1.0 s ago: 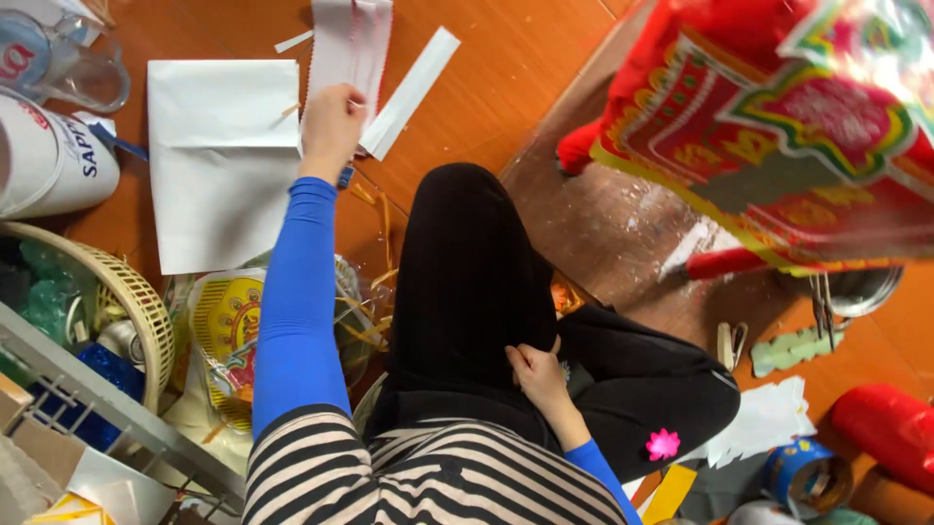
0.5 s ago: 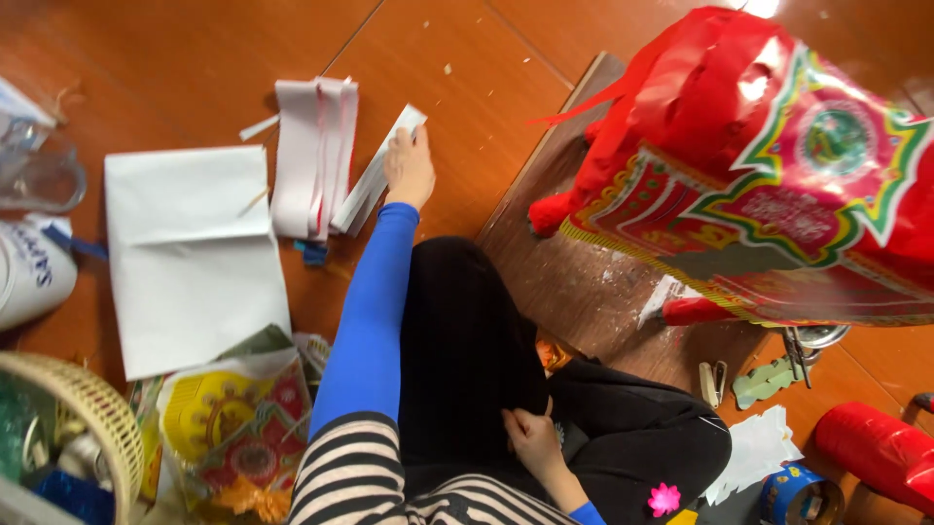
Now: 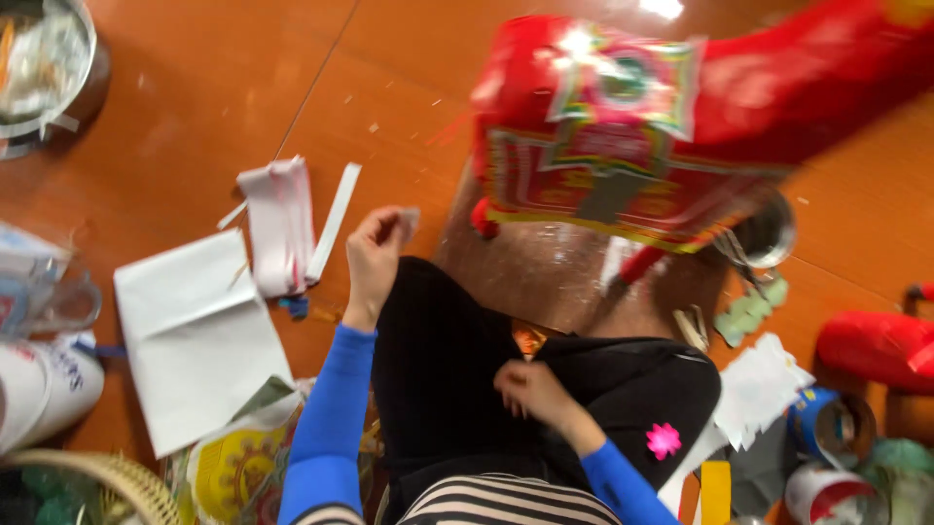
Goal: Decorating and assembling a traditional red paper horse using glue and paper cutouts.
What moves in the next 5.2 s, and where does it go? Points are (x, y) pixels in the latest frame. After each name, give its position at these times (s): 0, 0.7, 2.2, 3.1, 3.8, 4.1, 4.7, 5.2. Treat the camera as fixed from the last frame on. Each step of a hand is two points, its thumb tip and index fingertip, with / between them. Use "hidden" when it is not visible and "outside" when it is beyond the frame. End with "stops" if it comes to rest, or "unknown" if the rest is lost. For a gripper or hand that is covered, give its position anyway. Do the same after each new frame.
long white paper strip: (407, 225) (700, 302) (855, 115) hidden hidden hidden hidden hidden
left hand: (409, 225)/(408, 212) (715, 280)/(723, 276) outside (658, 383)/(690, 375) stops
right hand: (502, 386)/(501, 390) (739, 291)/(750, 277) outside (707, 456)/(709, 455) (702, 524)/outside outside outside (723, 519)/outside

